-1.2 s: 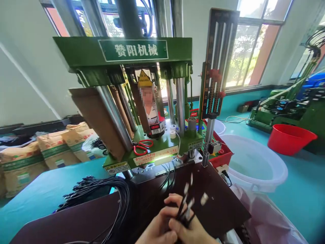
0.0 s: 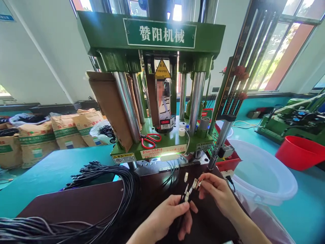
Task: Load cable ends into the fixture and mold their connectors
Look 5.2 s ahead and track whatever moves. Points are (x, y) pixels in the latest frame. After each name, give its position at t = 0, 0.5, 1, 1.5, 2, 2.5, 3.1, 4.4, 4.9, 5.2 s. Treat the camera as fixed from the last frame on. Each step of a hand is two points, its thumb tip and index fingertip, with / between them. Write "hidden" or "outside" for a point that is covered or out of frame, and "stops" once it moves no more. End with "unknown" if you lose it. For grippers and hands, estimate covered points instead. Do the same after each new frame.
small bunch of black cables with metal plugs: (187, 194) (198, 195) (194, 196) (179, 190) (195, 199) (200, 201) (190, 191) stops
long metal fixture bar: (190, 163) (190, 163) (190, 163) (184, 167) (203, 185) (205, 186) (205, 186) (201, 187) stops
left hand: (191, 201)/(196, 210) (202, 202)/(204, 215) (201, 192)/(205, 204) (187, 186)/(185, 195) (205, 200)/(201, 208) (205, 205)/(205, 212) (194, 186)/(196, 196) (198, 193)/(193, 197) stops
right hand: (202, 181)/(200, 181) (197, 178)/(186, 167) (188, 198)/(176, 181) (198, 174)/(191, 171) (208, 193)/(204, 198) (209, 194)/(201, 195) (209, 192)/(204, 184) (208, 196)/(201, 188) stops

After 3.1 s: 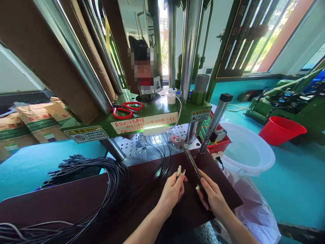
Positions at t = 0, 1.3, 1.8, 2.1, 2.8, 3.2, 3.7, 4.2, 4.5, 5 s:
small bunch of black cables with metal plugs: (180, 178) (181, 178) (181, 178) (180, 178) (180, 178) (178, 178) (173, 181) (176, 181) (176, 181) (174, 183)
long metal fixture bar: (196, 171) (191, 172) (190, 172) (190, 172) (189, 174) (188, 172) (185, 175) (185, 173) (184, 173) (181, 175)
left hand: (185, 172)/(186, 181) (189, 178)/(184, 182) (188, 178)/(185, 185) (188, 177)/(184, 184) (182, 172)/(178, 179) (181, 170)/(179, 180) (171, 164)/(172, 171) (175, 169)/(172, 175) (175, 170)/(173, 177) (173, 170)/(170, 177)
right hand: (200, 176)/(195, 168) (198, 180)/(192, 172) (198, 180)/(192, 171) (197, 180)/(191, 171) (197, 181)/(191, 173) (196, 181)/(191, 173) (195, 184)/(189, 175) (194, 182)/(189, 175) (194, 182)/(189, 175) (191, 186)/(186, 177)

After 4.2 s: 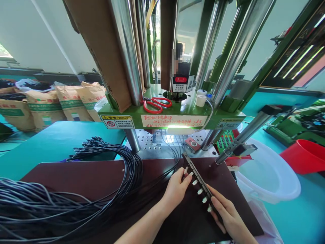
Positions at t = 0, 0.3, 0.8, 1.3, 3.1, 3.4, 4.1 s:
left hand: (191, 175)/(186, 181) (191, 177)/(187, 182) (189, 176)/(185, 182) (186, 170)/(185, 178) (175, 145)/(173, 145) (180, 148)/(180, 148) (180, 148)/(180, 149)

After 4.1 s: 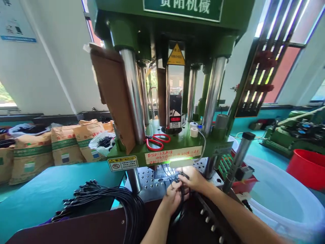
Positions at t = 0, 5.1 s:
small bunch of black cables with metal plugs: (202, 227) (170, 191)
left hand: (183, 181)/(183, 181) (173, 175)/(176, 182)

